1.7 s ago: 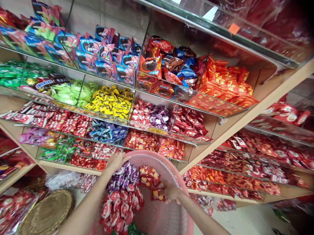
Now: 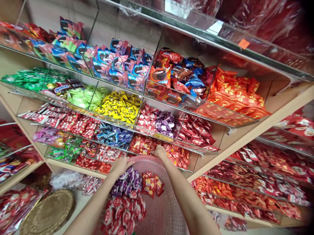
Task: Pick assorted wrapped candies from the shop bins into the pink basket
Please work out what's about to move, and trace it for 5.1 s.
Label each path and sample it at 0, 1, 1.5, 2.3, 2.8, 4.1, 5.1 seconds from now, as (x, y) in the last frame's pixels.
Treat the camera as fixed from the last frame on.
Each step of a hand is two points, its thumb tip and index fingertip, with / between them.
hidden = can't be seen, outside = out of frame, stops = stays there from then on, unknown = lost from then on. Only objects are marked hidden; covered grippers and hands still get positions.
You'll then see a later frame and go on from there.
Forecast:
red and gold candy packet: hidden (155, 151) (150, 171) (149, 174) (149, 174) (149, 174) hidden
red and gold candy packet: hidden hidden hidden hidden (150, 150) (161, 183) hidden
right hand: (153, 155)/(156, 150) (154, 151)/(156, 148) (152, 171)/(153, 168) (150, 150)/(148, 149) (149, 150)/(149, 151) (163, 178)/(164, 182) (139, 152)/(137, 150)

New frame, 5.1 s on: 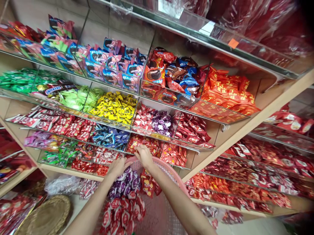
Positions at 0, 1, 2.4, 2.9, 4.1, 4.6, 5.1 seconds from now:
red and gold candy packet: (137, 151) (149, 162) (147, 173) stops
red and gold candy packet: hidden hidden (137, 147) (136, 148) (158, 174) (156, 180) (156, 180)
right hand: (136, 152)/(134, 151) (155, 162)/(155, 165) (137, 149)/(135, 144) (136, 146)/(135, 147) (156, 168)/(157, 170) (147, 145)/(147, 138) (144, 145)/(146, 140)

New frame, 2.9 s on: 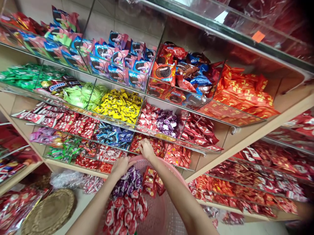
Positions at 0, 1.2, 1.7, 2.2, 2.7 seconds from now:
red and gold candy packet: (140, 147) (162, 175) (160, 180) (160, 180) hidden
red and gold candy packet: hidden hidden hidden (150, 144) (157, 165)
right hand: (140, 146)/(139, 146) (160, 169)/(160, 170) (151, 144)/(151, 137) (148, 145)/(150, 139) (160, 164)/(155, 165)

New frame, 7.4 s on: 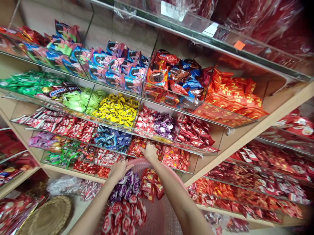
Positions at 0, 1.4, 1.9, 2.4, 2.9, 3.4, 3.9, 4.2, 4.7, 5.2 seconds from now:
pink plastic basket: (145, 207) (147, 205) (145, 206) (145, 207) (147, 213) stops
red and gold candy packet: hidden hidden hidden (144, 149) (159, 178) (160, 211) (160, 206) (158, 207) (160, 205) (161, 203)
right hand: (141, 147)/(147, 143) (186, 164)/(189, 165) (144, 152)/(145, 146) (142, 151)/(144, 144) (157, 174)/(159, 176) (162, 209)/(162, 208) (160, 213)/(161, 201) (162, 217)/(161, 199) unknown

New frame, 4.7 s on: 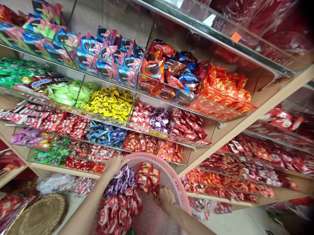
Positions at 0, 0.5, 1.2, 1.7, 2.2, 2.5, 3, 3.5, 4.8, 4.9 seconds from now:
red and gold candy packet: hidden hidden hidden hidden (151, 152) (156, 174) (161, 192) stops

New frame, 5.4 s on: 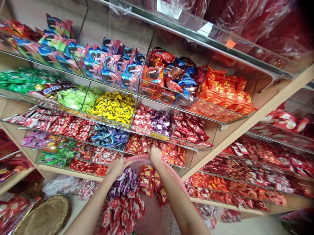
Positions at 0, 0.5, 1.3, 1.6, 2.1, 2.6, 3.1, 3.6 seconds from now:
red and gold candy packet: (153, 146) (153, 146) (169, 191) (165, 191) stops
right hand: (151, 149)/(152, 148) (155, 147)/(153, 146) (169, 188)/(168, 184) (166, 193)/(165, 186) (170, 194)/(167, 187) (169, 191)/(167, 186) (162, 174)/(162, 171) (147, 150)/(144, 145)

